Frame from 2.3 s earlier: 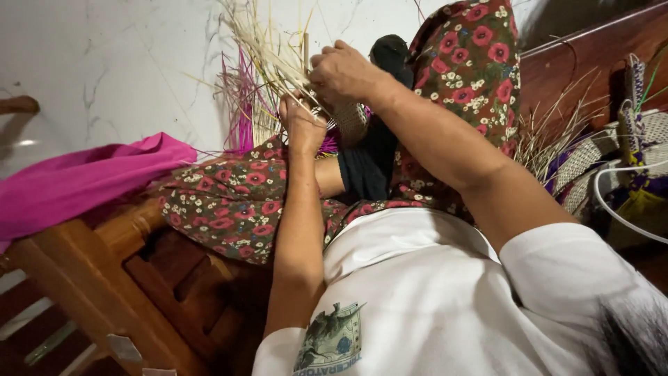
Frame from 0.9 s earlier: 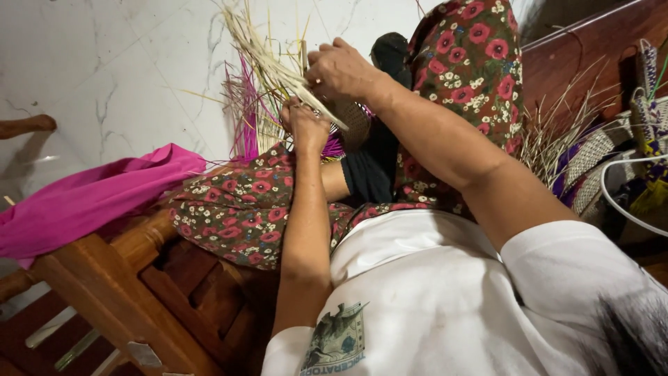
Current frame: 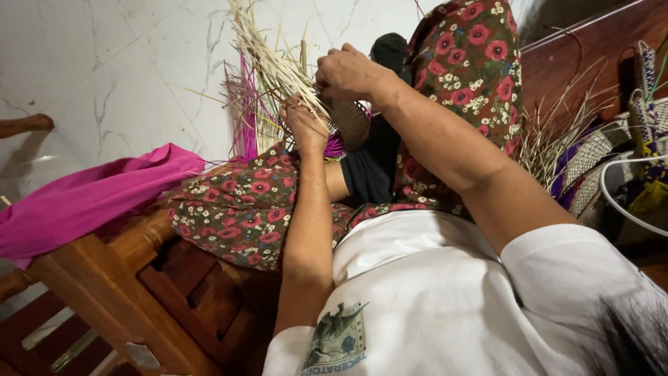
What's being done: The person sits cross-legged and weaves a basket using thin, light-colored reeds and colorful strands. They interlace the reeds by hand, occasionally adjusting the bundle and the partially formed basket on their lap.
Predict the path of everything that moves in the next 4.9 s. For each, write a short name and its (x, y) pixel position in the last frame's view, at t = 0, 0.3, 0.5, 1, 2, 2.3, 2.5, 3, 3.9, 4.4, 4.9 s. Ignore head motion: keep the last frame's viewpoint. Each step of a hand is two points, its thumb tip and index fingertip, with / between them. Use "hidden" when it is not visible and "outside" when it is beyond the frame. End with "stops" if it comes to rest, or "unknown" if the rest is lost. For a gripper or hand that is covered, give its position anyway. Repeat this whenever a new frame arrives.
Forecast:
partially woven basket: (338, 125) (338, 124) (339, 125) (338, 124) (335, 124) (337, 125) (337, 125) (337, 124) (332, 129) (312, 132) (313, 150)
bundle of light-colored reeds: (280, 71) (284, 67) (286, 72) (282, 69) (282, 68) (286, 69) (282, 69) (283, 68) (278, 72) (211, 73) (342, 137)
left hand: (321, 109)/(314, 105) (319, 108)/(315, 110) (323, 115)/(312, 113) (313, 109)/(312, 107) (308, 114)/(308, 113) (321, 109)/(309, 102) (307, 113)/(304, 110) (311, 111)/(297, 100) (293, 109)/(302, 104) (309, 86)/(279, 82) (167, 53)/(160, 69)
right hand: (325, 94)/(330, 92) (329, 100)/(329, 98) (316, 87)/(325, 89) (326, 91)/(327, 92) (324, 91)/(326, 90) (322, 87)/(326, 89) (326, 90)/(323, 90) (318, 87)/(322, 88) (314, 113)/(314, 82) (228, 87)/(240, 101) (422, 218)/(450, 240)

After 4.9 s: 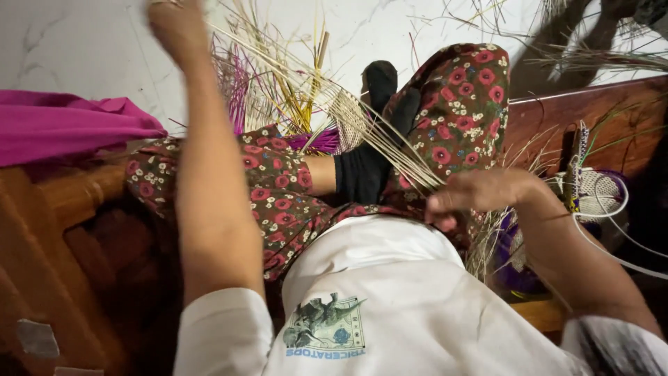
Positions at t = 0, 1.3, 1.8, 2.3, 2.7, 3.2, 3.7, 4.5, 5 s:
bundle of light-colored reeds: (360, 123) (364, 150) stops
left hand: outside/(173, 8) (325, 71)/(322, 73) (331, 70)/(328, 81) (331, 65)/(314, 82) (325, 90)/(320, 101) (366, 44)/(376, 26) (335, 58)/(312, 70) unknown
right hand: (422, 206)/(436, 232) (324, 83)/(326, 85) (329, 84)/(337, 91) (336, 88)/(329, 93) (335, 91)/(335, 93) (333, 83)/(335, 88) (334, 84)/(340, 93) (359, 98)/(342, 86) (328, 91)/(336, 98)

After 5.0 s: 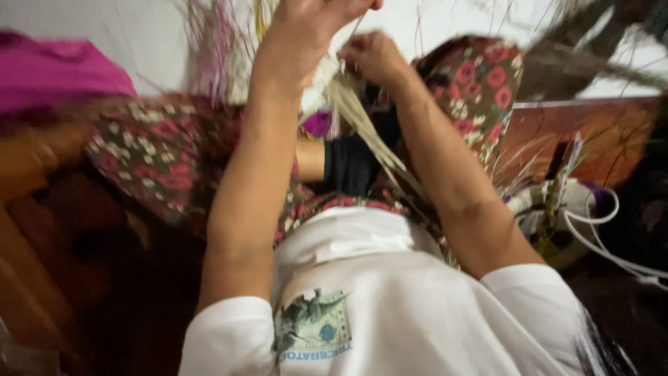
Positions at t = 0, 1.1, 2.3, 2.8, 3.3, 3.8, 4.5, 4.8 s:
partially woven basket: (326, 99) (339, 106) (335, 100) (334, 100) (334, 98) (333, 99) (329, 99) (320, 101)
left hand: outside (339, 68)/(328, 79) (340, 42)/(328, 54) (334, 58)/(333, 71) (358, 26)/(343, 42) (337, 38)/(325, 56) (317, 36)/(315, 40) (213, 38)/(215, 9)
right hand: (339, 53)/(346, 63) (347, 71)/(346, 75) (338, 55)/(343, 71) (343, 61)/(337, 63) (342, 48)/(346, 61) (340, 54)/(347, 67) (340, 61)/(337, 66) (341, 71)/(335, 65)

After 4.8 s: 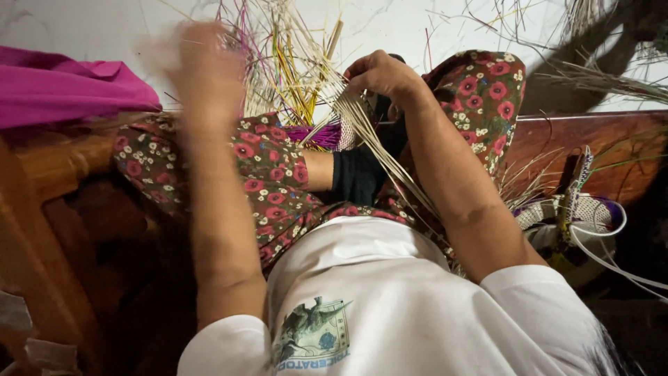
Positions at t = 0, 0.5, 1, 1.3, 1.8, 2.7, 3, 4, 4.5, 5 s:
partially woven basket: (330, 117) (335, 117) (336, 121) (338, 120) (338, 118) (323, 106) (319, 110) (324, 110) (342, 107) (339, 104)
bundle of light-colored reeds: (376, 144) (376, 144) (375, 145) (379, 148) (381, 147) (383, 142) (380, 135) (378, 130) (387, 120) (386, 123)
left hand: (232, 60)/(235, 35) (327, 98)/(323, 108) (325, 107)/(330, 109) (323, 106)/(330, 105) (325, 107)/(330, 112) (328, 87)/(324, 84) (316, 89)/(313, 85) (318, 99)/(315, 101) (322, 94)/(323, 96) (323, 68)/(320, 78)
right hand: (350, 88)/(345, 83) (345, 90)/(341, 83) (333, 102)/(336, 79) (335, 107)/(336, 84) (333, 100)/(337, 70) (334, 83)/(335, 65) (336, 92)/(320, 71) (338, 91)/(322, 70) (344, 85)/(336, 63) (340, 78)/(336, 71)

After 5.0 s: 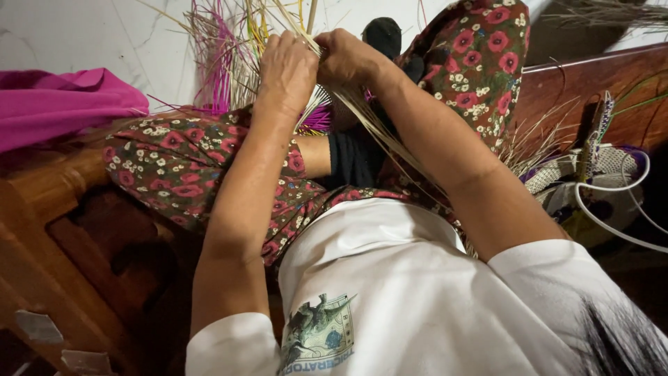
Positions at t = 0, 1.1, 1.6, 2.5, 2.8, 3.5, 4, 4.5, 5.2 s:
partially woven basket: (324, 100) (320, 101) (317, 103) (316, 103) (314, 103) (317, 101) (314, 100) (320, 102) (319, 82)
bundle of light-colored reeds: (371, 120) (368, 116) (367, 117) (364, 117) (365, 116) (366, 115) (363, 116) (367, 114) (371, 94)
left hand: (302, 63)/(300, 75) (303, 60)/(299, 67) (305, 50)/(297, 46) (287, 66)/(290, 61) (290, 36)/(297, 23) (298, 57)/(294, 60) (293, 67)/(302, 57) (304, 90)/(303, 89) (245, 152)/(244, 150)
right hand: (320, 73)/(315, 66) (320, 76)/(316, 36) (319, 75)/(309, 44) (313, 81)/(317, 65) (315, 79)/(319, 68) (316, 73)/(310, 65) (321, 73)/(312, 69) (316, 73)/(313, 58) (325, 32)/(327, 33)

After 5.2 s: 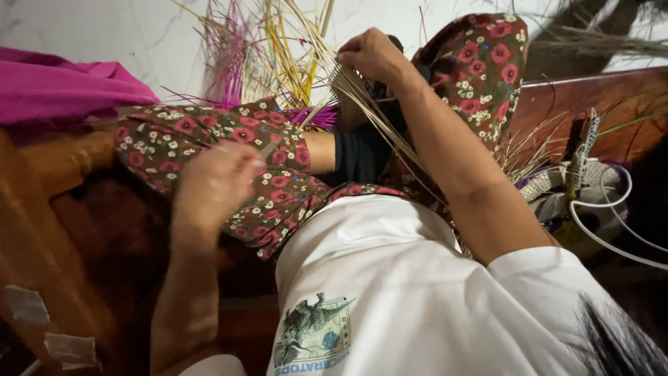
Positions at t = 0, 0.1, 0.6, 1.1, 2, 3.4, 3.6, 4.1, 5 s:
partially woven basket: (328, 100) (325, 94) (320, 90) (327, 97) (328, 140) (340, 131) stops
bundle of light-colored reeds: (376, 115) (374, 109) (371, 115) (368, 121) (379, 173) (321, 76) (315, 74) (318, 75) (325, 77)
single thin reed: (287, 129) (257, 119) (175, 87) hidden hidden hidden hidden hidden hidden
left hand: (257, 160)/(256, 158) (224, 142)/(222, 141) (135, 83)/(132, 81) (212, 213)/(220, 214) (299, 122)/(305, 124) (330, 111)/(327, 110) (318, 115)/(319, 103) (324, 117)/(333, 107) (326, 125)/(329, 121)
right hand: (337, 56)/(338, 57) (337, 52)/(337, 52) (339, 55)/(341, 58) (342, 67)/(348, 69) (348, 134)/(340, 124) (340, 120)/(341, 116) (326, 111)/(325, 113) (329, 115)/(331, 111) (331, 106)/(335, 108)

